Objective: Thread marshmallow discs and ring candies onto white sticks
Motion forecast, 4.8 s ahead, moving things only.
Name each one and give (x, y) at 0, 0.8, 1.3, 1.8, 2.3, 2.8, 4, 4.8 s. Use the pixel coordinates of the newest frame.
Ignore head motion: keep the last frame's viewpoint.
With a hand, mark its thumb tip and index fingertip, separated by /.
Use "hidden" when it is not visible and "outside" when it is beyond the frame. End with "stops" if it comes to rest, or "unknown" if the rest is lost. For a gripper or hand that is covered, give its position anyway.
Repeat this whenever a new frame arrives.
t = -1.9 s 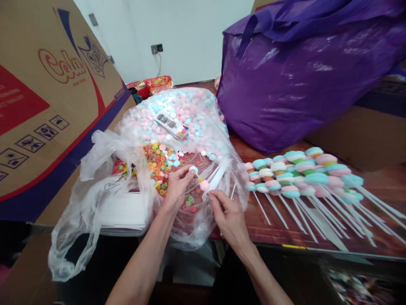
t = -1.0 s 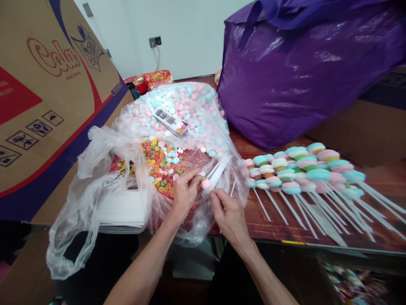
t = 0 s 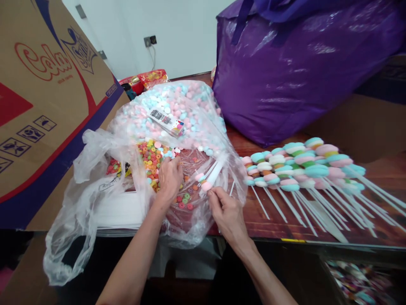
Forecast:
orange ring candy: hidden (190, 169) (190, 171) (195, 178) (199, 176) (196, 176) stops
left hand: (179, 164)/(182, 163) (192, 167)/(191, 166) (191, 166)/(190, 169) (196, 171)/(189, 172) (184, 170)/(184, 170) (175, 179)/(179, 178) (180, 163)/(185, 162) (185, 171)/(195, 165)

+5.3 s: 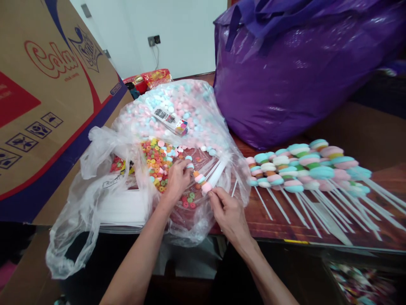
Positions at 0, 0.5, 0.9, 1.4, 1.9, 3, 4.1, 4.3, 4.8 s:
white stick with pink marshmallow: (206, 187) (206, 187) (206, 188) (206, 188) (208, 188) (206, 187) (363, 171) (351, 178) hidden
pastel blue marshmallow disc: (190, 166) (189, 166) (191, 167) (192, 169) (198, 172) (196, 172) hidden hidden hidden
left hand: (190, 168)/(196, 163) (193, 166)/(189, 164) (193, 168)/(192, 163) (195, 170)/(194, 165) (198, 174)/(201, 169) (189, 172)/(192, 164) (191, 177)/(189, 171) (191, 176)/(190, 171) (191, 178)/(193, 172)
right hand: (211, 193)/(208, 200) (210, 194)/(207, 199) (209, 193)/(207, 199) (210, 193)/(207, 200) (213, 193)/(211, 203) (210, 193)/(206, 198) (369, 173)/(353, 177) (343, 178)/(333, 173) (238, 194)/(232, 187)

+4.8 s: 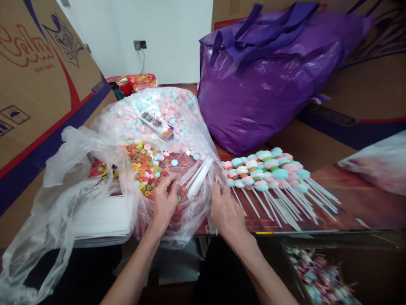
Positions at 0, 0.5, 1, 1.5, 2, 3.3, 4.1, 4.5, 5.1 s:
white stick: (215, 183) (215, 189) (195, 183) (194, 183) (194, 184) (192, 186) (185, 193) (188, 191) (187, 191)
blue and white marshmallow disc: hidden hidden hidden hidden (176, 175) (178, 178) (183, 191) (187, 190) (187, 190)
left hand: (177, 181)/(179, 176) (171, 164)/(177, 161) (184, 156)/(189, 153) (186, 155)/(188, 160) (174, 174)/(180, 171) (183, 182)/(180, 176) (183, 197)/(190, 190) (167, 177)/(172, 178) (174, 181)/(176, 184)
right hand: (218, 195)/(213, 189) (219, 200)/(216, 194) (204, 193)/(196, 191) (203, 193)/(195, 193) (202, 193)/(195, 192) (199, 195)/(192, 193) (190, 199)/(185, 205) (194, 197)/(190, 201) (193, 197)/(189, 200)

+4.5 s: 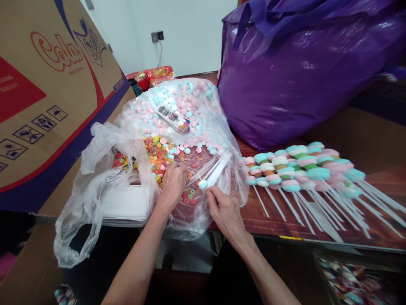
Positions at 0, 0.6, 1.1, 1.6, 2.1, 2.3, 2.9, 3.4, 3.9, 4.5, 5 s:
red-orange ring candy: hidden hidden (194, 174) (193, 177) (203, 186) (201, 182) stops
left hand: (182, 171)/(187, 172) (189, 174)/(191, 178) (198, 174)/(197, 174) (196, 174)/(191, 171) (209, 184)/(204, 185) (184, 172)/(189, 171) (177, 169)/(176, 168) (188, 150)/(191, 150) (189, 164)/(190, 165) (191, 167)/(194, 173) (196, 170)/(190, 167)
right hand: (210, 192)/(205, 196) (209, 192)/(204, 195) (207, 192)/(201, 194) (203, 198)/(196, 193) (210, 194)/(206, 202) (209, 193)/(207, 202) (208, 196)/(204, 203) (209, 196)/(205, 201) (209, 195)/(205, 202) (208, 196)/(205, 201) (210, 196)/(204, 196)

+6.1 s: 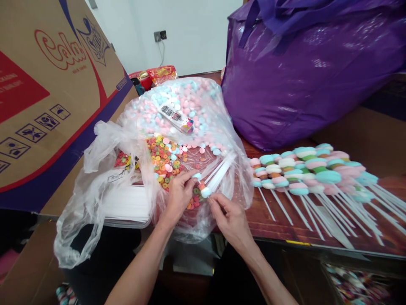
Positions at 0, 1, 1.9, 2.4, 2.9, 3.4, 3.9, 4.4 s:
red-orange ring candy: (202, 186) (206, 186) (205, 188) (200, 190) (207, 194) (208, 185) stops
blue and white marshmallow disc: (197, 176) (205, 181) (202, 183) (197, 184) (205, 191) (205, 180) stops
yellow ring candy: hidden hidden (194, 175) (192, 178) (202, 187) (203, 176) (200, 178) (199, 177)
left hand: (195, 179)/(201, 172) (180, 173)/(184, 174) (193, 172)/(195, 172) (198, 176)/(197, 174) (208, 185)/(205, 189) (169, 169)/(174, 167) (170, 167)/(174, 168) (184, 181)/(190, 173)

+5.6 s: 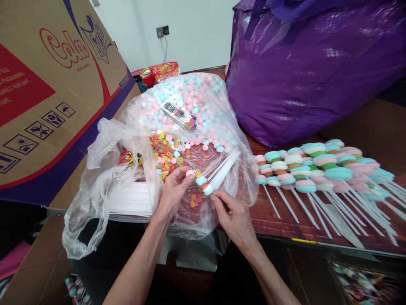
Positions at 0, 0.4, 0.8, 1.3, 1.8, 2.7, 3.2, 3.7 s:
white stick: (207, 189) (205, 191) (205, 191) (206, 192) (209, 191) (202, 188) (233, 189) outside
blue and white marshmallow disc: (208, 190) (207, 192) (206, 192) (208, 192) (209, 192) (202, 188) (233, 189) (401, 176)
red-orange ring candy: (205, 186) (203, 188) (202, 188) (204, 188) (206, 188) (199, 185) (227, 185) hidden
blue and white marshmallow disc: (201, 180) (198, 183) (198, 183) (200, 183) (203, 183) (195, 181) (222, 180) hidden
yellow ring candy: (198, 175) (195, 177) (194, 178) (198, 179) (201, 179) (192, 178) (217, 176) hidden
pink marshmallow disc: (190, 174) (186, 172) (188, 171) (193, 173) (198, 176) (189, 174) (213, 172) hidden
left hand: (197, 174)/(194, 172) (191, 170)/(187, 168) (191, 171)/(189, 164) (192, 176)/(197, 169) (198, 177)/(203, 172) (192, 175)/(190, 168) (192, 179)/(190, 171) (193, 182)/(192, 176)
right hand: (212, 197)/(210, 202) (211, 199)/(208, 204) (210, 198)/(207, 204) (212, 198)/(211, 208) (214, 197)/(214, 208) (211, 197)/(201, 197) (248, 205)/(233, 199) outside/(402, 176)

